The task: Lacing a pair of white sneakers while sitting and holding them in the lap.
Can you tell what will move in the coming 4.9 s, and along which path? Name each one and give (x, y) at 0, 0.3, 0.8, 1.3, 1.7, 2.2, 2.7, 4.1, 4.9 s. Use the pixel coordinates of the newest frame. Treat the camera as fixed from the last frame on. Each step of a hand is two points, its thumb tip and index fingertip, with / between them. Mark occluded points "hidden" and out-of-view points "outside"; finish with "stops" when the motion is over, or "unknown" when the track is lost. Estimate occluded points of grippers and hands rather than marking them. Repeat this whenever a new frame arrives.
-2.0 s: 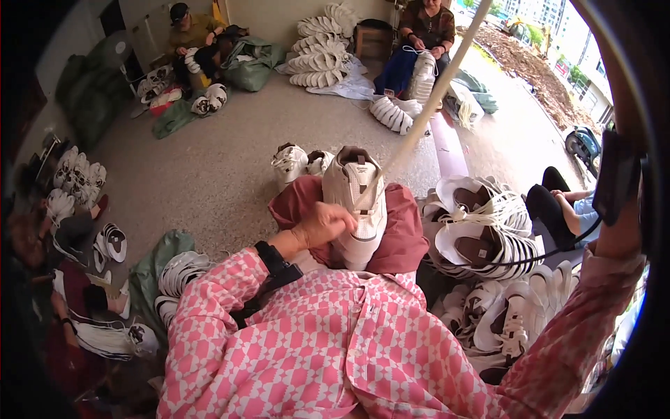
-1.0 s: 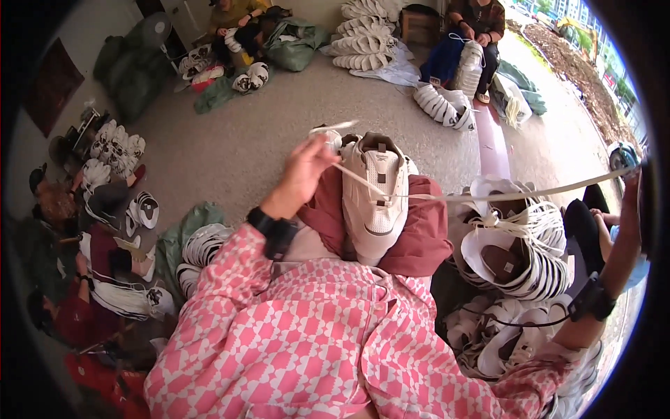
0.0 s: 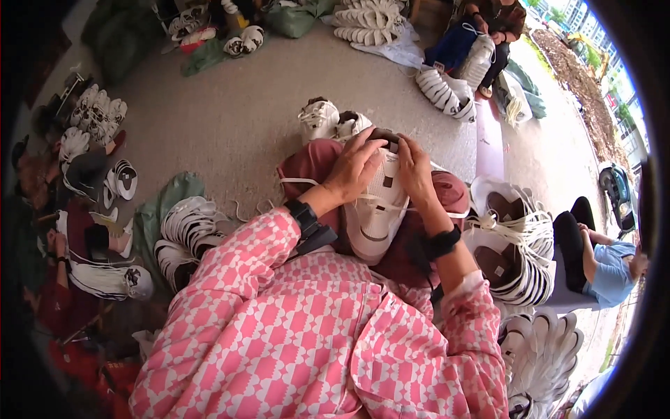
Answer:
flat white shoelace: (381, 205) (381, 205) (400, 214) (395, 206) (383, 205) (394, 201) (392, 205) (381, 197) (392, 201)
left hand: (380, 155)/(383, 140) (385, 157)/(387, 138) (394, 186)/(396, 179) (386, 192)/(387, 191) (383, 198)/(385, 193) (393, 192)/(391, 188) (390, 194)/(388, 187) (360, 186)/(347, 195) (381, 184)/(382, 173)
right hand: (401, 141)/(396, 137) (407, 138)/(402, 135) (522, 196)/(524, 194) (409, 207)/(408, 204) (394, 207)/(393, 205) (403, 202)/(406, 177) (400, 201)/(408, 186) (399, 215)/(401, 217) (423, 208)/(416, 200)

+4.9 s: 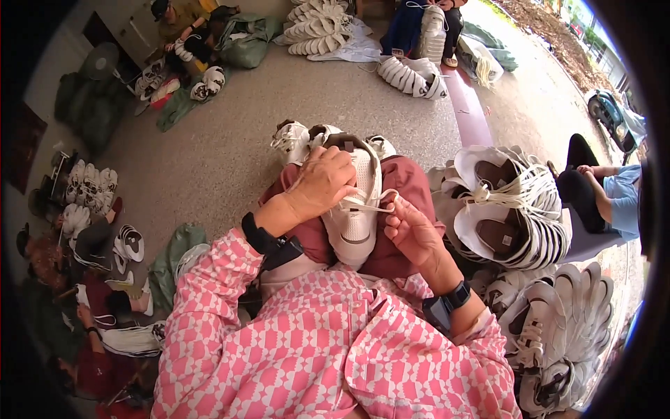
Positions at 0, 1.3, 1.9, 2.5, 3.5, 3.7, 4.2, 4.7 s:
white sneaker with brown lining: (353, 201) (353, 194) (353, 194) (359, 196) (361, 198) (362, 200) stops
flat white shoelace: (366, 204) (353, 193) (351, 195) (348, 204) (350, 211) (356, 208) (354, 214) (360, 210)
left hand: (352, 190)/(349, 180) (301, 188)/(309, 178) (154, 215)/(157, 210) (275, 184)/(280, 191) (341, 192)/(340, 178) (342, 205)/(352, 184) (342, 212)/(346, 196) (353, 210)/(346, 198)
right hand: (400, 202)/(391, 196) (413, 151)/(405, 147) (508, 211)/(505, 216) (360, 204)/(362, 203) (364, 213)/(362, 205) (368, 190)/(363, 187) (365, 199)/(359, 195) (368, 189)/(362, 186)

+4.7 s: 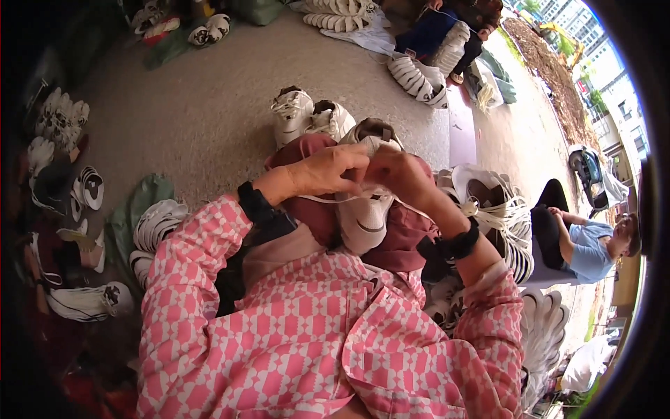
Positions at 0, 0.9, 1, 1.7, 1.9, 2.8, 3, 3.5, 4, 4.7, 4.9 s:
white sneaker with brown lining: (367, 189) (360, 184) (360, 184) (354, 182) stops
flat white shoelace: (364, 196) (371, 186) (362, 186) (391, 197) (388, 196) (352, 179) (357, 181) (367, 186) (370, 185) (356, 180) (346, 169)
left hand: (358, 195)/(355, 181) (347, 207)/(345, 192) (351, 207)/(355, 189) (367, 205)/(375, 192) (360, 211)/(372, 192) (201, 182)/(201, 196) (283, 179)/(275, 175) (372, 172)/(374, 166) (369, 175)/(372, 169) (311, 84)/(307, 85) (197, 18)/(193, 19)
right hand: (376, 177)/(371, 173) (551, 155)/(552, 154) (558, 167)/(556, 161) (608, 280)/(614, 261) (600, 306)/(607, 287) (450, 168)/(446, 163) (400, 181)/(400, 177) (386, 185)/(382, 187) (383, 183)/(379, 184) (390, 173)/(383, 155) (394, 168)/(386, 151)

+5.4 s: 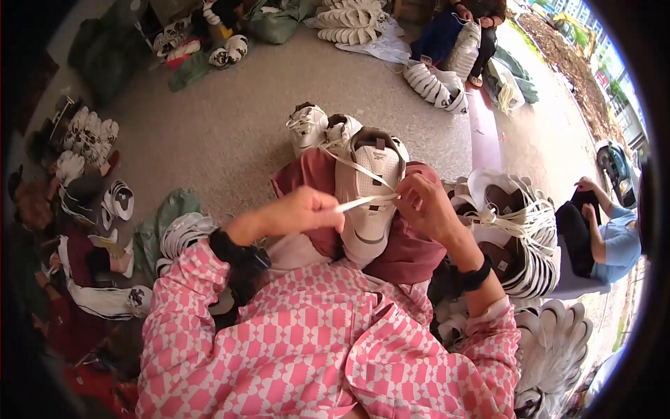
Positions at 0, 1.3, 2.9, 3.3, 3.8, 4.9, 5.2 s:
flat white shoelace: (374, 197) (361, 191) (370, 203) (370, 202) (385, 198) (380, 188) (387, 185)
left hand: (337, 225)/(335, 226) (145, 177)/(155, 160) (365, 192)/(359, 185) (359, 190)/(374, 175) (375, 204)/(369, 184) (363, 186)/(367, 185) (364, 183)/(374, 178)
right hand: (399, 201)/(401, 193) (408, 174)/(405, 178) (377, 204)/(377, 203) (386, 187)/(384, 183) (421, 154)/(416, 152) (560, 179)/(562, 181) (592, 191)/(588, 188)

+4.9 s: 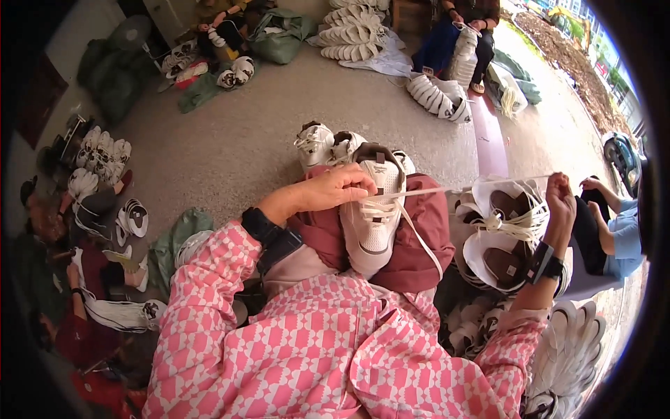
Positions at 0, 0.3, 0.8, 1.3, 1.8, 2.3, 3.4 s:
flat white shoelace: (387, 201) (392, 197) (374, 202) (368, 197) (373, 202) (382, 200) (382, 206)
left hand: (365, 198)/(370, 198) (366, 195)/(376, 190) (295, 175)/(306, 175) (141, 194)/(152, 185) (136, 199)/(143, 185) (304, 179)/(315, 179) (375, 185)/(372, 189)
right hand: (565, 178)/(566, 179) (595, 184)/(591, 181) (543, 254)/(536, 242) (427, 218)/(422, 214) (567, 247)/(559, 233) (533, 217)/(533, 205) (398, 200)/(401, 198)

